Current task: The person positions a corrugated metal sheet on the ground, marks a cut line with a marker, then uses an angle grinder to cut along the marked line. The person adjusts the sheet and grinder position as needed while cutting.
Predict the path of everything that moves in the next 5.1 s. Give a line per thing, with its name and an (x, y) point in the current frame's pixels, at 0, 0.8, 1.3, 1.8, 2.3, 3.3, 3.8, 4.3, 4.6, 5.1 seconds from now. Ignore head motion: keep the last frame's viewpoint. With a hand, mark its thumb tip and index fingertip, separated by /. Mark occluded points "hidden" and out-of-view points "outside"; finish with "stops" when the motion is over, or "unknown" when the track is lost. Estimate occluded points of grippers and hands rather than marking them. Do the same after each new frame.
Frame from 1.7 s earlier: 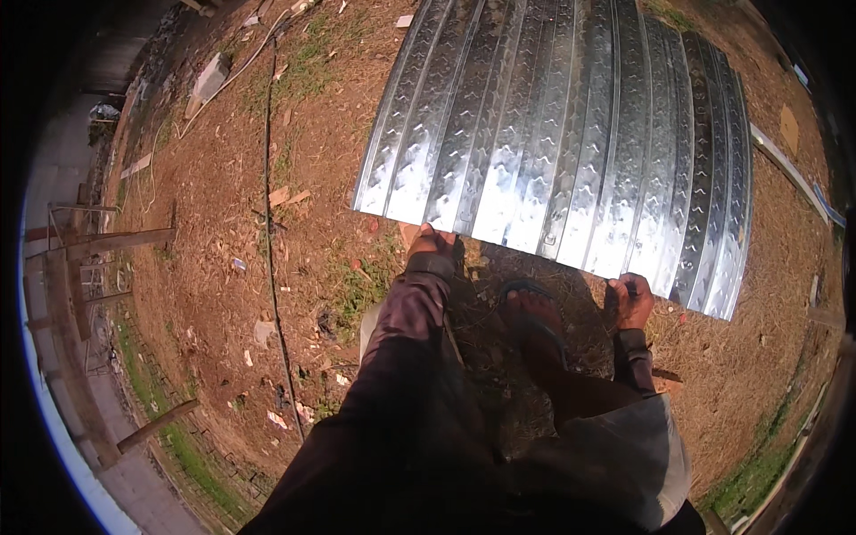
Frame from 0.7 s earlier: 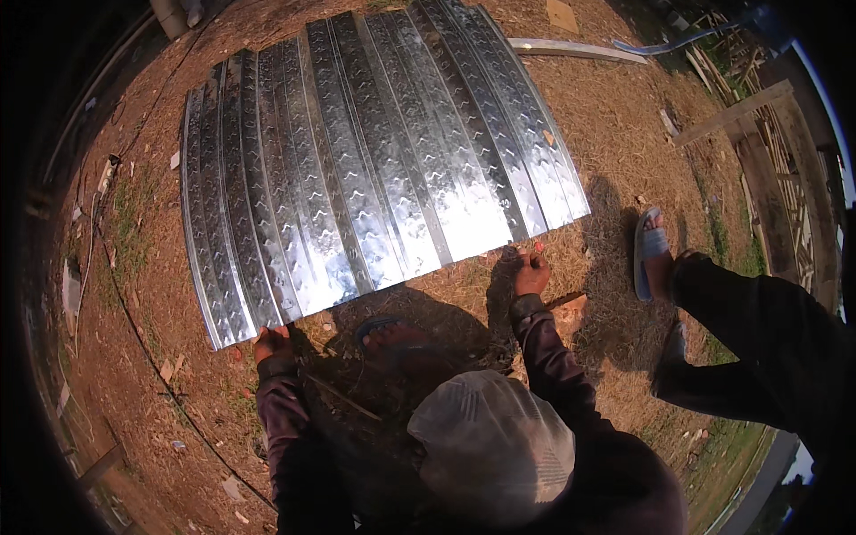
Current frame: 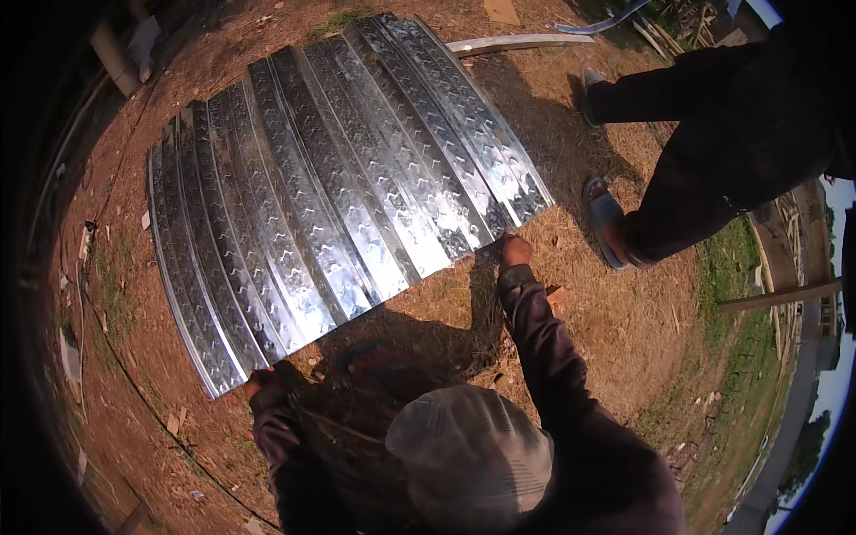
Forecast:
large corrugated metal sheet: (341, 194) (326, 182) (319, 178) (313, 177) (314, 177) (315, 173) (300, 169) stops
left hand: (263, 365)/(264, 373) (273, 364)/(274, 375) (276, 364)/(277, 373) (263, 362)/(272, 356) (265, 360)/(280, 360) (274, 350)/(283, 358) (354, 505)/(358, 512) outside (302, 463)/(323, 454) (495, 45)/(496, 65)
right hand: (504, 230)/(497, 238) (505, 231)/(503, 236) (501, 239)/(509, 243) (505, 237)/(516, 233) (508, 239)/(520, 236) (504, 222)/(509, 225) (591, 429)/(605, 432) (692, 383)/(693, 395) (691, 240)/(689, 254) (729, 119)/(733, 122)

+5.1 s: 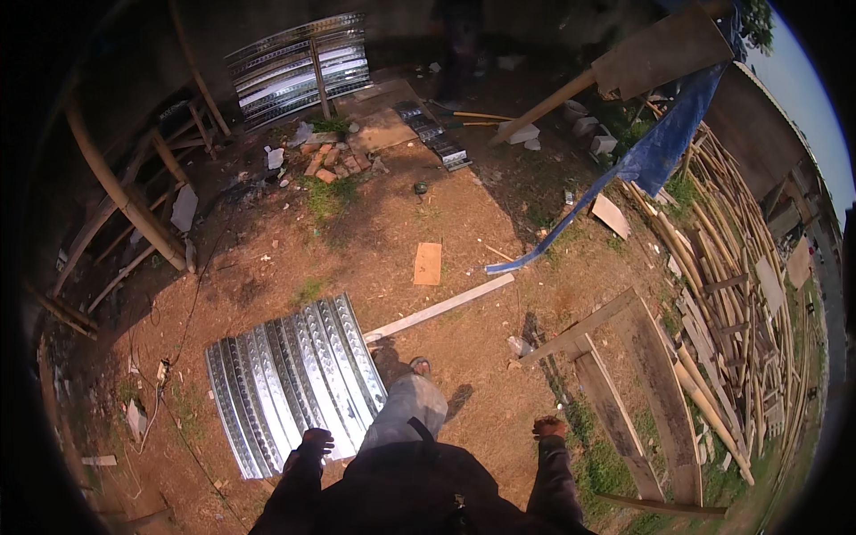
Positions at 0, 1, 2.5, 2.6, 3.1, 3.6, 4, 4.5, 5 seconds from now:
black marker: hidden hidden (430, 167) (430, 167) (434, 163) (366, 213) (303, 243) (248, 275) (212, 336)
left hand: (325, 432)/(329, 433) (364, 262)/(367, 265) (456, 247)/(458, 256) (429, 250)/(428, 260) (398, 263)/(394, 272) (396, 262)/(394, 268) (385, 284)/(389, 290) (335, 306)/(342, 306) (244, 382)/(250, 381)
right hand: (537, 420)/(538, 423) (513, 246)/(519, 253) (462, 156)/(466, 156) (454, 169)/(458, 168) (446, 168)/(446, 168) (380, 213)/(377, 213) (318, 239)/(316, 239) (259, 269)/(260, 269) (221, 330)/(222, 330)

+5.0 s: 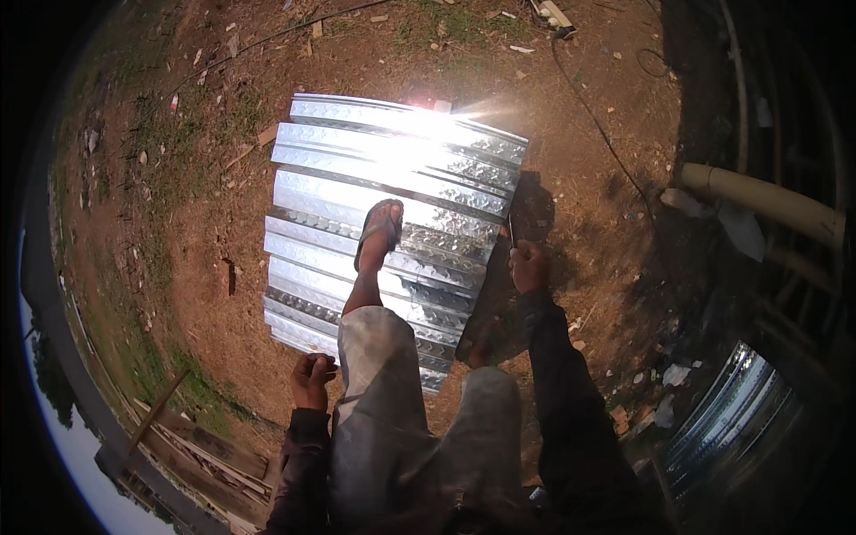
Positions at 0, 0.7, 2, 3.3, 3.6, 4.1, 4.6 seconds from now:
black marker: (512, 233) (483, 118) (461, 158) (438, 210) (437, 217) (436, 224) (439, 224)
left hand: (321, 359)/(325, 360) (452, 284)/(459, 295) (459, 295)/(466, 304) (445, 285)/(446, 288) stops
right hand: (513, 251)/(515, 246) (476, 130)/(481, 130) (463, 159)/(469, 155) (437, 234)/(444, 226) (434, 239)/(441, 233) (439, 246)/(444, 237) (440, 245)/(445, 236)

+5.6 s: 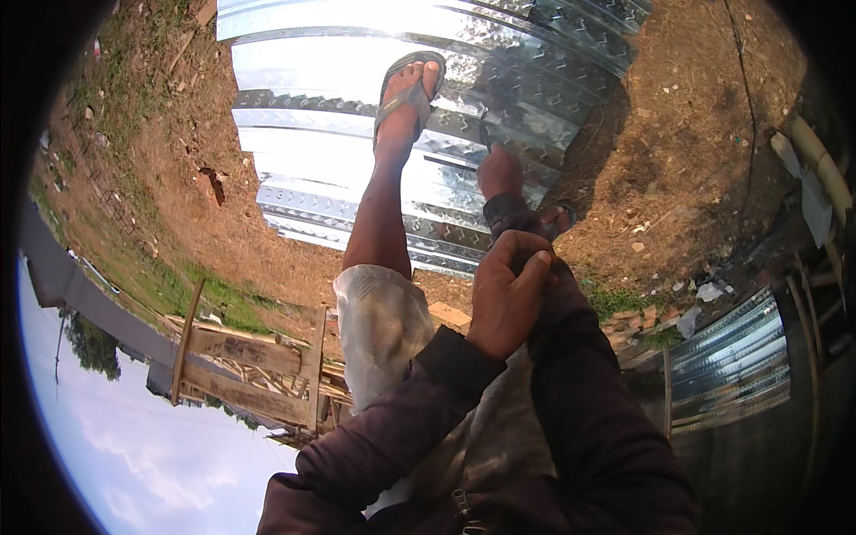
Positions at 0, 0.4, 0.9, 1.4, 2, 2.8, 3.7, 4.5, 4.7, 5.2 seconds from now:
black marker: (486, 135) (510, 127) (547, 116) (520, 79) (498, 117) (490, 152) (468, 198) (480, 176) (473, 190) (460, 208)
left hand: (545, 253)/(544, 249) (535, 236)/(537, 228) (469, 399)/(466, 389) (485, 375)/(478, 370) (498, 362)/(493, 359) (501, 361)/(497, 357) stops
right hand: (488, 155)/(490, 155) (511, 134)/(513, 134) (561, 130)/(561, 118) (526, 88)/(532, 81) (507, 126)/(510, 123) (494, 162)/(497, 160) (471, 207)/(474, 208) (481, 183)/(485, 174) (475, 197)/(476, 191) (464, 219)/(467, 212)

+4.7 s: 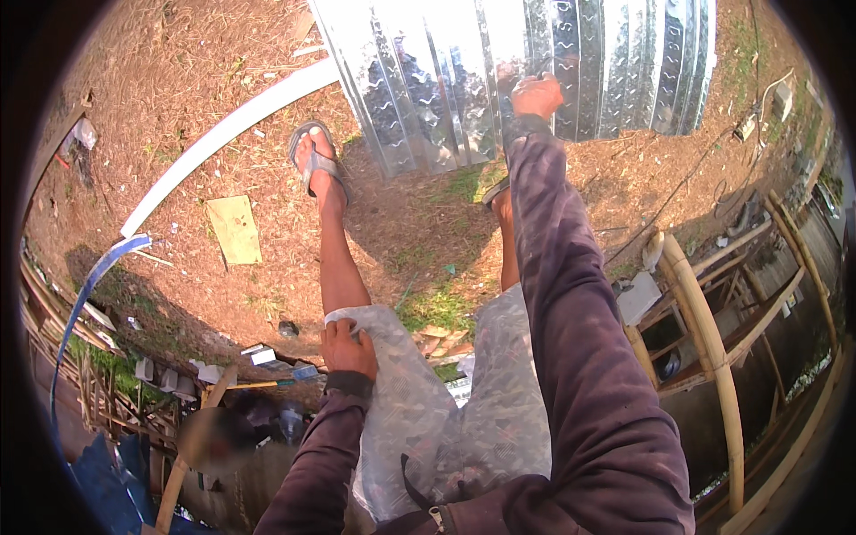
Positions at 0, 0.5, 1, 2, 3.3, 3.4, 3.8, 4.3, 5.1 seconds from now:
black marker: (542, 75) (517, 73) (509, 74) (455, 94) (391, 102) (390, 100) (395, 97) (405, 93) (401, 95)
right hand: (532, 81)/(538, 79) (501, 84)/(505, 83) (508, 88)/(509, 80) (424, 104)/(440, 100) (371, 123)/(374, 119) (373, 123)/(376, 119) (383, 120)/(384, 116) (406, 109)/(403, 104) (405, 113)/(403, 105)

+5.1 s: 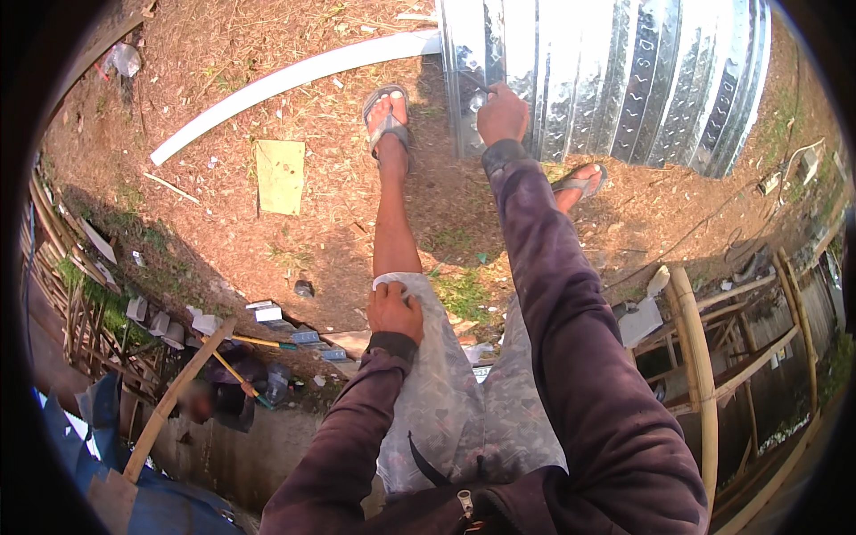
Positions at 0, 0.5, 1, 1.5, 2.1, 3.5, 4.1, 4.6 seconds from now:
black marker: (475, 83) (491, 87) (541, 182) (441, 260) (388, 285) (286, 243) hidden hidden
left hand: (411, 298)/(403, 290) (413, 298)/(405, 288) (367, 290)/(361, 278) (298, 250)/(294, 234) (301, 185)/(307, 171) (256, 186)/(251, 164) (214, 108)/(202, 98) (338, 171)/(314, 159)
right hand: (493, 101)/(492, 93) (496, 97)/(497, 91) (564, 218)/(564, 208) (452, 294)/(449, 295) (379, 324)/(372, 321) (195, 254)/(188, 255) (271, 297)/(269, 294) (384, 311)/(381, 308)

